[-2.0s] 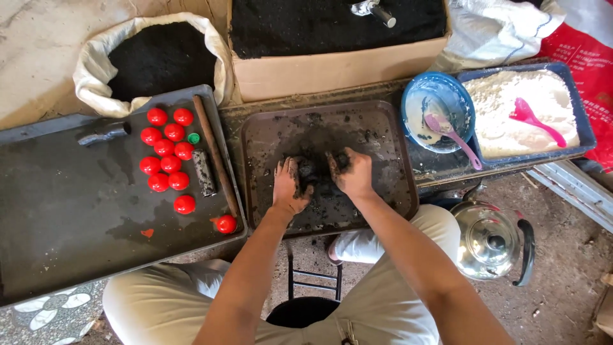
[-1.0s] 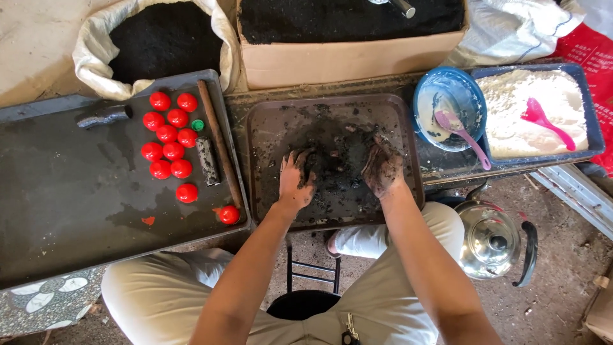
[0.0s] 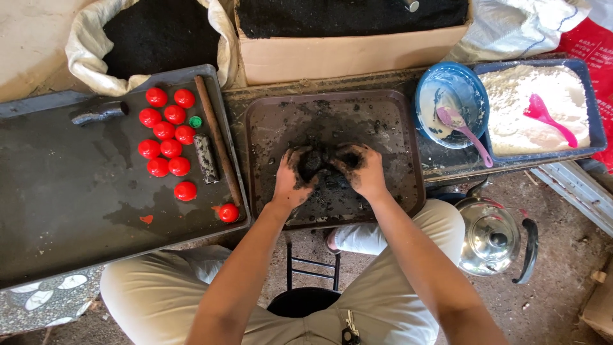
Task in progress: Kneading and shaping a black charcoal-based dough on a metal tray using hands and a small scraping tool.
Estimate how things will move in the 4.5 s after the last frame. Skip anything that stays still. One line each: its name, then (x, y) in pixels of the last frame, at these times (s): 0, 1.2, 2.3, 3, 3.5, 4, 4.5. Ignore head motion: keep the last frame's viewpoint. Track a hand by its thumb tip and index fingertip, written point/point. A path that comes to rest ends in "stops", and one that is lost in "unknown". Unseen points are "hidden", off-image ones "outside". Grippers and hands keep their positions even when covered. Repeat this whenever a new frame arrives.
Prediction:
steel kettle with black handle: (488, 238) (488, 238) (492, 238) (495, 246) (517, 242) (557, 236) (424, 223)
left hand: (314, 174)/(310, 158) (324, 173)/(312, 168) (327, 168)/(305, 148) (326, 182)/(309, 150) (325, 186)/(299, 156) (317, 186)/(300, 156) (322, 195)/(299, 161)
right hand: (328, 159)/(335, 145) (360, 180)/(355, 166) (533, 238)/(556, 238) (539, 235)/(530, 248) unknown

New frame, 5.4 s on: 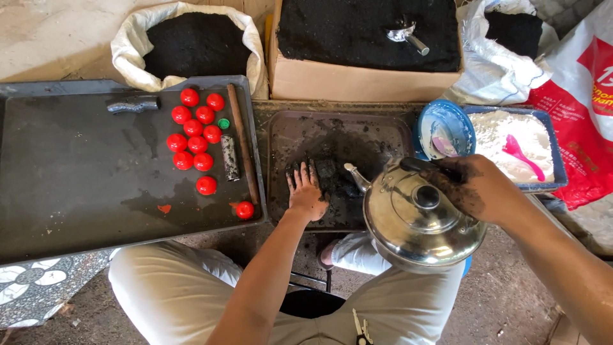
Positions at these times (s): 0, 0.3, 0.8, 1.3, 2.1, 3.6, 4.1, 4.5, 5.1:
steel kettle with black handle: (421, 215) (420, 213) (422, 213) (425, 213) (423, 210) (447, 215) (436, 211) (445, 216) (595, 272)
right hand: (428, 189)/(421, 181) (422, 184)/(420, 184) (422, 180)/(419, 182) (423, 180)/(420, 181) (421, 176)/(419, 179) (438, 172)/(441, 176) (436, 176)/(436, 178) (485, 189)/(478, 179) outside

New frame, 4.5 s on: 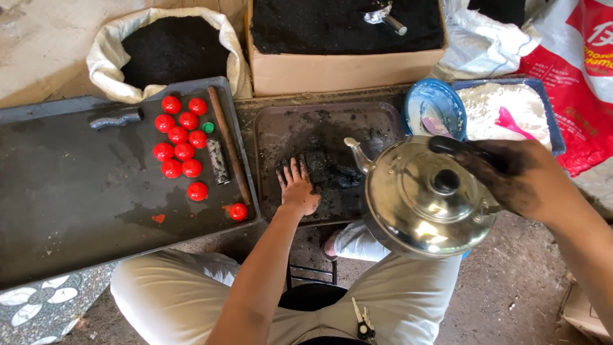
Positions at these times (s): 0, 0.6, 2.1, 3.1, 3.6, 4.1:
steel kettle with black handle: (431, 198) (605, 239) (508, 231) (476, 230) stops
left hand: (318, 195)/(301, 163) (312, 188)/(293, 164) (285, 189)/(272, 162) (329, 188)/(321, 153) (326, 179)/(316, 153) (324, 181)/(317, 161)
right hand: (467, 168)/(460, 158) outside (530, 220)/(521, 227) (381, 207)/(381, 166) (347, 182)/(332, 151) (333, 177)/(337, 164)

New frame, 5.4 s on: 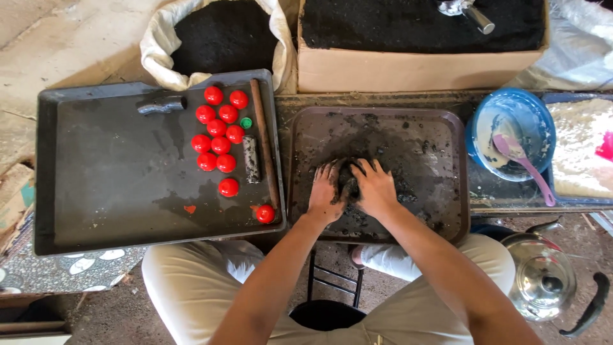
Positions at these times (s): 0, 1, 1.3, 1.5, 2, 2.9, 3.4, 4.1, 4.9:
black charcoal dough: (348, 181) (352, 182) (357, 175) (356, 177) (358, 176) (348, 187) (359, 172) (362, 180) (372, 168)
left hand: (351, 189)/(343, 162) (334, 168)/(338, 167) (357, 183)/(344, 160) (355, 186)/(344, 166) (347, 171)/(343, 164) (337, 204)/(338, 170) (336, 206)/(325, 181) (348, 177)/(335, 158) (360, 154)/(366, 159)
right hand: (356, 200)/(352, 168) (360, 183)/(359, 172) (363, 171)/(370, 149) (365, 165)/(365, 148) (360, 170)/(355, 152) (346, 196)/(350, 174) (369, 167)/(376, 158) (372, 167)/(374, 151) (381, 152)/(380, 158)

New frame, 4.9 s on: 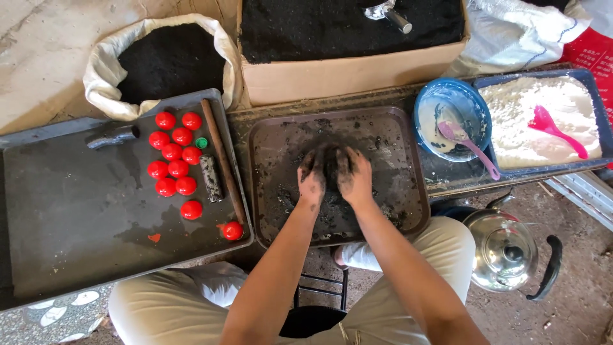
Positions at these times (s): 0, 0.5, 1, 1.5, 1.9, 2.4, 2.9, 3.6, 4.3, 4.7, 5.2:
black charcoal dough: (330, 168) (311, 174) (325, 175) (326, 178) (316, 177) (311, 174) (319, 181) (314, 177) (311, 172) stops
left hand: (320, 155)/(327, 160) (306, 174)/(310, 167) (327, 185)/(318, 161) (324, 170)/(319, 157) (316, 191)/(314, 160) (307, 193)/(302, 165) (315, 203)/(308, 171) (304, 194)/(303, 168) (317, 187)/(308, 151) (314, 183)/(301, 156) (306, 176)/(302, 157)
right hand: (333, 152)/(334, 158) (316, 187)/(314, 163) (323, 178)/(328, 155) (320, 209)/(326, 158) (317, 194)/(321, 161) (316, 178)/(323, 170) (323, 180)/(332, 161) (324, 182)/(318, 165) (325, 190)/(312, 148) (323, 191)/(315, 154) (316, 174)/(316, 154)

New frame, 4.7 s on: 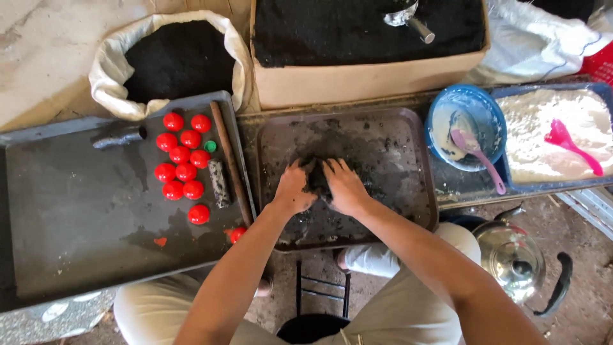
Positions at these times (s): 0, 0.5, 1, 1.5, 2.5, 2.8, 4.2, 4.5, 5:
black charcoal dough: (317, 178) (317, 177) (331, 187) (326, 184) (328, 177) (328, 175) (314, 179) (316, 171) (330, 168)
left hand: (322, 192)/(309, 162) (314, 184)/(311, 165) (313, 216)/(314, 172) (308, 198)/(315, 168) (304, 195)/(296, 177) (317, 184)/(307, 185) (310, 203)/(302, 173) (304, 202)/(301, 171) (311, 192)/(312, 166)
right hand: (331, 200)/(324, 162) (324, 183)/(326, 162) (353, 211)/(340, 165) (341, 199)/(336, 169) (352, 191)/(359, 163) (334, 189)/(352, 163) (329, 179)/(323, 166) (332, 172)/(336, 168) (337, 179)/(339, 159)

